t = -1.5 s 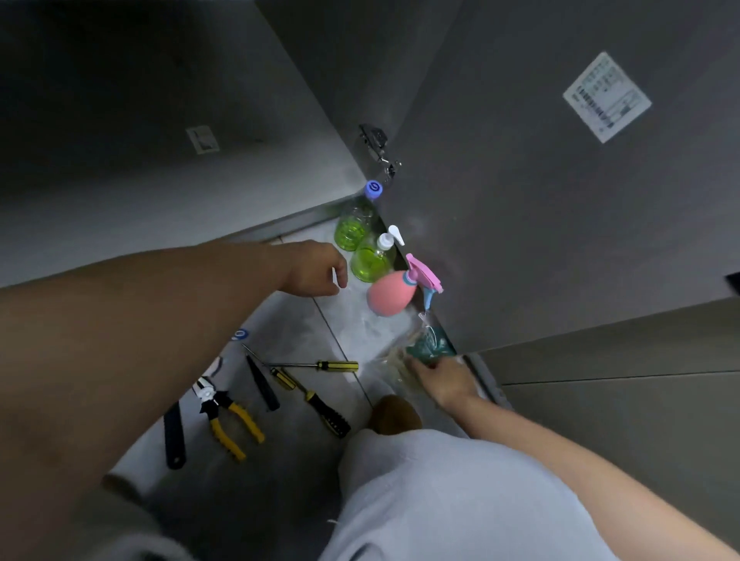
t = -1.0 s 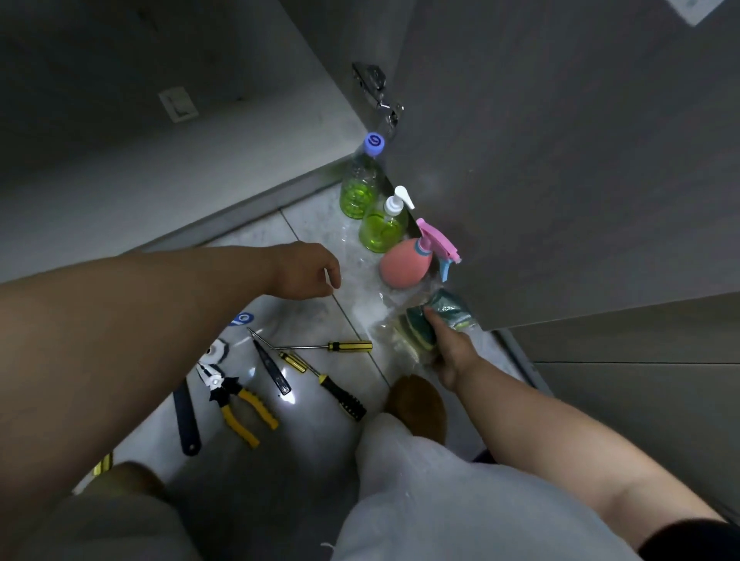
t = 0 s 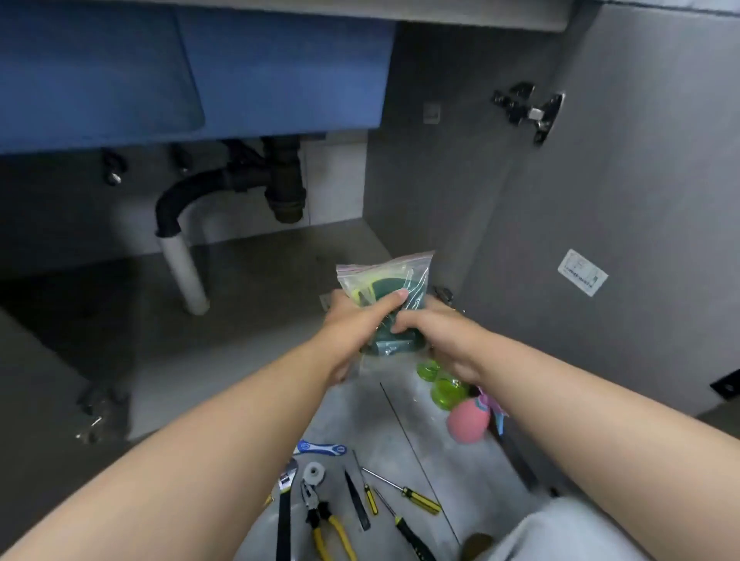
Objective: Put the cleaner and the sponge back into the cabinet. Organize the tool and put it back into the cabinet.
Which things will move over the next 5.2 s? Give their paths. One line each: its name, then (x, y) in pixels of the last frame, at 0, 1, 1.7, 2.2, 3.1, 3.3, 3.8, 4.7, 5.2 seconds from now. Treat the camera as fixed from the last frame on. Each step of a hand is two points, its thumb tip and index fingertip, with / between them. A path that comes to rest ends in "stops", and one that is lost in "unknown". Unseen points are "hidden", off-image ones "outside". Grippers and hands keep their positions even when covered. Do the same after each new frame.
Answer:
clear bag of sponges: (386, 303) (383, 323) (425, 305) (410, 363) (407, 373) (412, 371) (406, 374) stops
left hand: (411, 290)/(384, 291) (379, 296)/(374, 298) (444, 298)/(434, 289) (420, 360)/(420, 369) (406, 373)/(404, 373) (409, 367)/(403, 371) (366, 365)/(357, 374) (234, 425)/(232, 418) (223, 426)/(223, 421)
right hand: (391, 329)/(380, 304) (369, 327)/(369, 297) (428, 325)/(435, 276) (424, 358)/(422, 356) (423, 393)/(417, 391) (421, 390)/(413, 390) (383, 362)/(380, 371) (334, 431)/(329, 438) (332, 431)/(337, 449)

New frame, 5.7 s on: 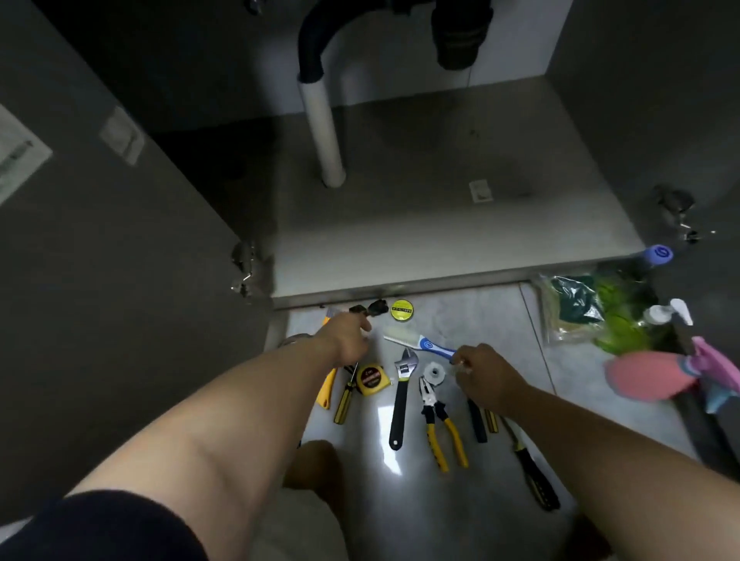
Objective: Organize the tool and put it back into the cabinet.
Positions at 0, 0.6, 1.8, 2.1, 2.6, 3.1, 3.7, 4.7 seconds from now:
yellow-labelled tape roll: (401, 310) (401, 317) (590, 352) stops
small black bundle: (370, 309) (376, 312) (529, 362) (542, 367) (548, 369) (593, 383) (576, 369) (576, 369)
white tape spool: (434, 374) (434, 374) (434, 374) (434, 374) (434, 374) (433, 372) (433, 371) (497, 308)
blue round plastic fitting: (353, 342) (353, 342) (353, 342) (353, 342) (353, 342) (353, 342) (353, 342) (391, 322)
left hand: (364, 342)/(366, 329) (366, 319)/(367, 311) (516, 372)/(518, 365) (527, 377)/(523, 370) (491, 378)/(502, 371) (460, 380)/(464, 359) (417, 383)/(413, 354) (393, 321)/(385, 322)
right hand: (463, 376)/(458, 371) (412, 326)/(397, 307) (581, 377)/(602, 348) (534, 376)/(532, 387) (545, 375)/(558, 384) (582, 390)/(596, 401) (442, 381)/(449, 362) (502, 309)/(501, 306)

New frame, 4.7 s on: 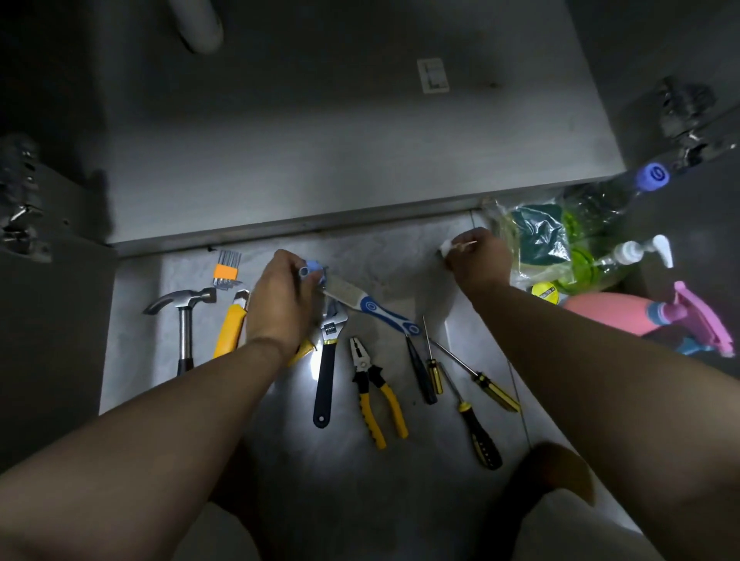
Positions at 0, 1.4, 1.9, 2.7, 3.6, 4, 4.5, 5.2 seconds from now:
white tape spool: (449, 248) (451, 224) stops
blue round plastic fitting: (310, 272) (447, 261) (451, 249) (451, 258) (455, 251) stops
blue and white scrub brush: (365, 304) (365, 304) (365, 304) (365, 304) (358, 300) (442, 319) (572, 380) (573, 386)
left hand: (313, 271)/(302, 274) (365, 315)/(378, 290) (348, 305)/(360, 276) (346, 303)/(359, 280) (334, 305)/(343, 276) (403, 302)/(404, 275) (414, 381)/(452, 359) (387, 367)/(418, 347)
right hand: (454, 249)/(453, 244) (439, 263)/(451, 260) (449, 271)/(437, 240) (450, 271)/(456, 247) (375, 316)/(379, 300) (440, 340)/(457, 337) (578, 402)/(591, 399) (454, 406)/(479, 385)

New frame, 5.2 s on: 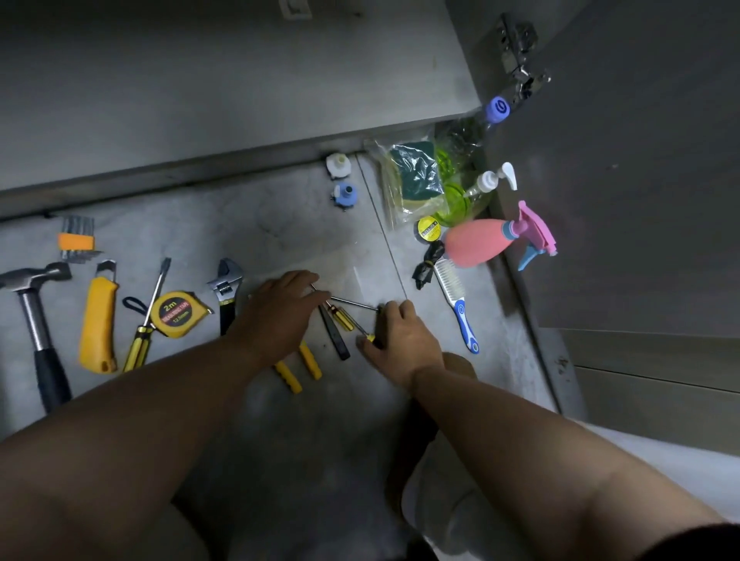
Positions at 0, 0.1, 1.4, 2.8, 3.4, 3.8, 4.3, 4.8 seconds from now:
claw hammer: (40, 335) (40, 335) (108, 267) (25, 284) (31, 302) stops
hex key set in orange holder: (76, 238) (76, 238) (76, 238) (265, 204) (288, 209) stops
yellow utility knife: (98, 320) (98, 320) (143, 288) (174, 297) stops
black-handled adjustable wrench: (227, 301) (227, 301) (227, 301) (227, 301) (227, 301) (227, 301) (271, 320) (140, 290)
yellow and black pliers: (295, 364) (295, 364) (295, 364) (295, 364) (295, 364) (295, 364) (297, 335) (293, 328)
left hand: (293, 316)/(321, 292) (280, 319)/(303, 291) (130, 317)/(127, 275) (34, 321)/(14, 290) (203, 312)/(174, 287) (256, 335)/(249, 321) (277, 341)/(268, 341) (160, 319)/(153, 327)
right hand: (360, 338)/(380, 316) (361, 348)/(377, 319) (208, 321)/(208, 287) (271, 251)/(275, 209) (347, 344)/(357, 328) (368, 350)/(387, 326) (298, 349)/(320, 328) (271, 365)/(309, 330)

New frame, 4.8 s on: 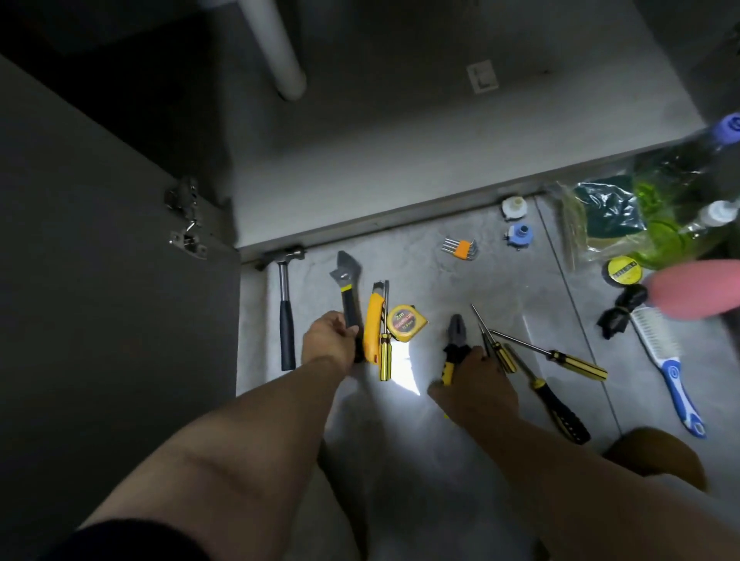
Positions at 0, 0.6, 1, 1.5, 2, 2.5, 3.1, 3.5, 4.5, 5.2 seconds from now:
yellow utility knife: (373, 323) (373, 323) (373, 323) (375, 288) (389, 296) (364, 292) (350, 292) (344, 291) (355, 287) (355, 287)
yellow-handled flat screwdriver: (385, 333) (385, 333) (385, 333) (385, 333) (385, 333) (385, 333) (385, 333) (385, 333) (418, 303) (409, 298)
yellow tape measure: (405, 322) (405, 322) (405, 322) (405, 322) (405, 322) (405, 322) (405, 322) (405, 322) (472, 280) (531, 279)
black-handled adjustable wrench: (349, 303) (314, 293) (309, 296) (306, 285) (306, 285) (306, 285) (308, 289) (307, 297) (307, 306) (307, 306)
yellow and black pliers: (456, 356) (366, 312) (337, 298) (342, 300) (342, 295) (338, 293) stops
left hand: (355, 329)/(350, 334) (324, 317)/(310, 312) (310, 328)/(305, 321) (337, 313)/(320, 293) (356, 321)/(327, 284) (354, 316)/(322, 281) (316, 321)/(308, 298) (311, 331)/(301, 310) (428, 329)/(415, 301) (416, 313)/(405, 305)
right hand: (433, 386)/(471, 362) (347, 332)/(373, 303) (321, 324)/(348, 293) (354, 329)/(357, 304) (393, 333)/(392, 312) (376, 332)/(371, 301) (364, 331)/(361, 298) (366, 331)/(358, 302) (464, 299)/(479, 272) (511, 363)/(521, 357)

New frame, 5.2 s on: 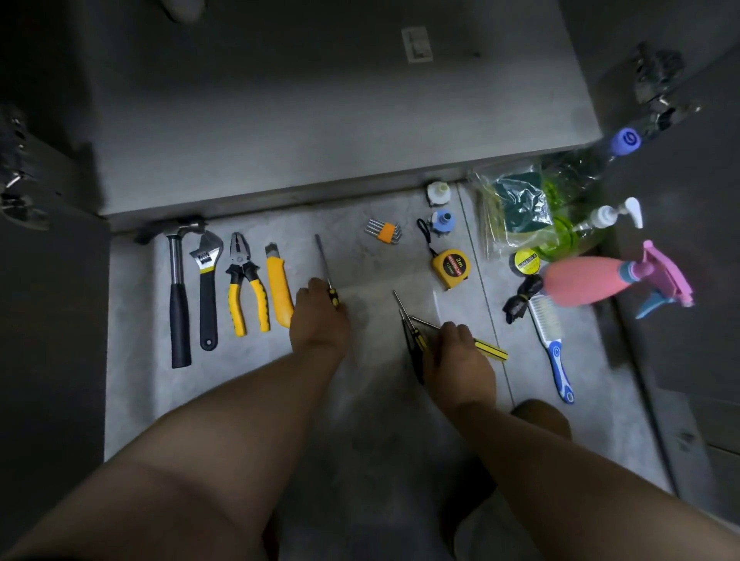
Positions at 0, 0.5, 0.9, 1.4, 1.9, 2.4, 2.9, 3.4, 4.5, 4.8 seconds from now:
yellow utility knife: (279, 286) (279, 286) (279, 286) (279, 286) (279, 286) (279, 286) (268, 268) (263, 257) (270, 253) (270, 253)
yellow-handled flat screwdriver: (330, 283) (320, 277) (314, 259) (320, 279) (329, 269) (334, 263) (333, 256) (330, 249) (321, 266) (321, 265)
black-handled screwdriver: hidden (450, 339) (333, 270) (293, 262) (306, 271) (314, 272) (311, 277) (306, 273) (295, 269) (295, 268)
left hand: (337, 299)/(325, 290) (327, 295)/(317, 286) (334, 278)/(343, 296) (312, 271)/(292, 284) (324, 298)/(304, 298) (319, 296)/(297, 294) (284, 323)/(282, 273) (291, 311)/(283, 260) (300, 322)/(293, 272) (305, 321)/(294, 271)
right hand: (429, 350)/(438, 344) (430, 359)/(447, 356) (332, 296)/(339, 292) (320, 305)/(337, 305) (329, 297)/(351, 290) (335, 300)/(350, 286) (327, 327)/(316, 289) (333, 310)/(330, 264) (331, 308)/(338, 270) (382, 317)/(392, 290)

